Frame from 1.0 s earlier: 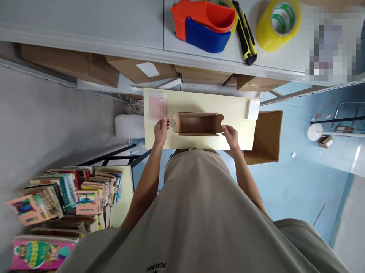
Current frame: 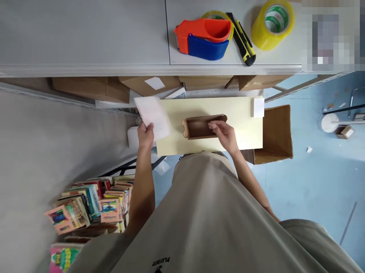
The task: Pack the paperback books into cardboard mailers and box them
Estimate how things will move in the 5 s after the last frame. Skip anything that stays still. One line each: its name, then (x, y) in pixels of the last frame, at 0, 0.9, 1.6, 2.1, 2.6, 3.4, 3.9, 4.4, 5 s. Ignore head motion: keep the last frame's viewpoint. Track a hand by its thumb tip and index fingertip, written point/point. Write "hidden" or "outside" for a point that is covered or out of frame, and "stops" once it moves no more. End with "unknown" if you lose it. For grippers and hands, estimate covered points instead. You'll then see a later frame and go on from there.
thin pale pink paperback book: (153, 117) (209, 123) (203, 131) (205, 128) stops
left hand: (154, 121)/(154, 120) (203, 120)/(205, 115) (198, 132)/(201, 131) (179, 133)/(180, 126) (195, 133)/(195, 125) (195, 131)/(195, 125) (192, 128)/(192, 128) (191, 129)/(191, 129) (185, 66)/(193, 49)
right hand: (212, 124)/(208, 125) (212, 118)/(205, 117) (205, 129)/(206, 129) (234, 128)/(229, 123) (217, 131)/(213, 123) (222, 131)/(218, 125) (221, 127)/(220, 127) (222, 128)/(221, 127) (200, 51)/(201, 31)

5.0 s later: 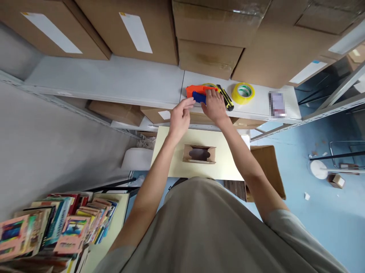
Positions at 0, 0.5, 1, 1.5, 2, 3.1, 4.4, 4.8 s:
small brown cardboard mailer box: (199, 154) (199, 154) (199, 154) (199, 154) (199, 154) (196, 153) (205, 156) (207, 156)
orange and blue tape dispenser: (201, 93) (201, 131) (196, 158) (192, 166) (198, 158) (195, 152) (209, 153) (228, 153)
left hand: (188, 106)/(194, 98) (193, 148)/(191, 146) (181, 158)/(184, 156) (176, 155)/(179, 157) (174, 152)/(175, 155) (188, 159)/(187, 151) (199, 160)/(199, 153) (198, 161)/(198, 154)
right hand: (199, 100)/(201, 91) (194, 140)/(195, 136) (190, 166)/(196, 163) (185, 172)/(196, 166) (187, 161)/(204, 163) (186, 156)/(199, 155) (198, 157)/(213, 156) (219, 157)/(234, 158)

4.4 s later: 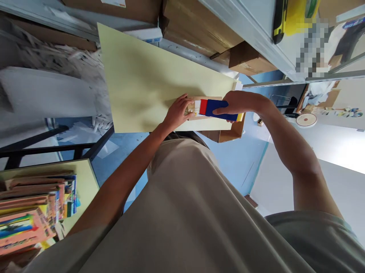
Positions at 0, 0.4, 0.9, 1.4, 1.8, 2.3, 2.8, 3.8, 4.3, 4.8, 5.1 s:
small brown cardboard mailer box: (200, 108) (202, 108) (203, 109) (203, 108) (205, 107) (204, 107) (205, 108) (195, 110) (195, 117) (185, 102) (192, 104)
orange and blue tape dispenser: (220, 109) (241, 110) (244, 109) (246, 110) (253, 105) (236, 105) (223, 110) (221, 107) (224, 120) (212, 126) (206, 129)
left hand: (194, 113)/(194, 104) (193, 115)/(192, 105) (193, 115)/(192, 104) (207, 121)/(192, 107) (209, 121)/(195, 106) (206, 122)/(194, 106) (204, 117)/(191, 103) (194, 112)/(178, 96) (192, 119)/(174, 106) (176, 113)/(162, 105) (193, 131)/(188, 120)
right hand: (210, 115)/(225, 113) (234, 117)/(245, 117) (240, 114)/(245, 113) (244, 114)/(248, 113) (251, 109)/(257, 110) (233, 111)/(236, 107) (223, 116)/(224, 114) (218, 108)/(213, 112) (225, 120)/(218, 123) unknown

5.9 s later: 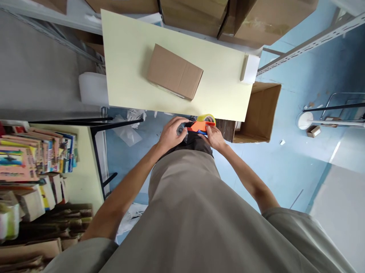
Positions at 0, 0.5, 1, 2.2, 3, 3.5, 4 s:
small brown cardboard mailer box: (175, 72) (175, 72) (175, 72) (181, 63) (179, 65) (169, 75) (167, 79)
orange and blue tape dispenser: (201, 126) (202, 129) (212, 110) (203, 104) (211, 82) (181, 102) hidden
left hand: (187, 129)/(190, 122) (188, 124)/(187, 126) (185, 103)/(184, 105) (189, 77)/(177, 75) (184, 84)/(171, 76) (180, 61)/(150, 58) (186, 78)/(161, 58)
right hand: (196, 135)/(200, 127) (200, 138)/(204, 130) (209, 119)/(215, 111) (204, 110)/(206, 104) (218, 85)/(218, 80) (191, 99)/(185, 99) unknown

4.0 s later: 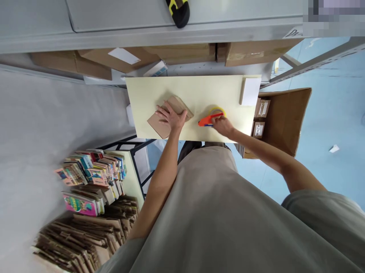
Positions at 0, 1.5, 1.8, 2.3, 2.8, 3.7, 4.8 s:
small brown cardboard mailer box: (170, 117) (165, 120) (161, 123) (144, 136) (144, 136) (167, 121) (175, 119)
orange and blue tape dispenser: hidden (202, 119) (199, 115) outside outside outside outside
left hand: (186, 112)/(164, 101) (186, 125)/(180, 109) (181, 122)/(176, 106) (50, 36)/(54, 23) (149, 110)/(155, 101) (178, 138)/(178, 125) (163, 127)/(162, 123)

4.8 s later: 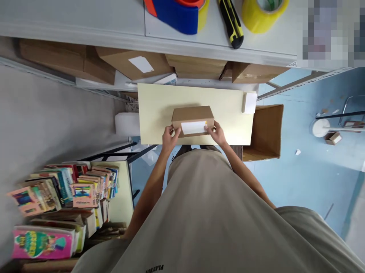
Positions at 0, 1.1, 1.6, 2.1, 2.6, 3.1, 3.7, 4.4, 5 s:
small brown cardboard mailer box: (193, 121) (208, 117) stops
white shipping label: (250, 102) (250, 102) (250, 102) (250, 102) (250, 102) (249, 100) (257, 93) (257, 89) (269, 82)
left hand: (179, 130)/(176, 126) (191, 124)/(192, 121) (222, 113)/(222, 114) (227, 114)/(231, 113) (239, 116)/(243, 113) (239, 119)/(243, 117) (242, 107)/(243, 101) (241, 108)/(241, 101) (253, 108)/(245, 99)
right hand: (204, 126)/(207, 121) (223, 131)/(221, 123) (244, 103)/(245, 94) (246, 96)/(244, 93) (240, 112)/(244, 96) (248, 106)/(244, 107) (262, 78)/(257, 84) (259, 78)/(255, 81) (281, 75)/(271, 79)

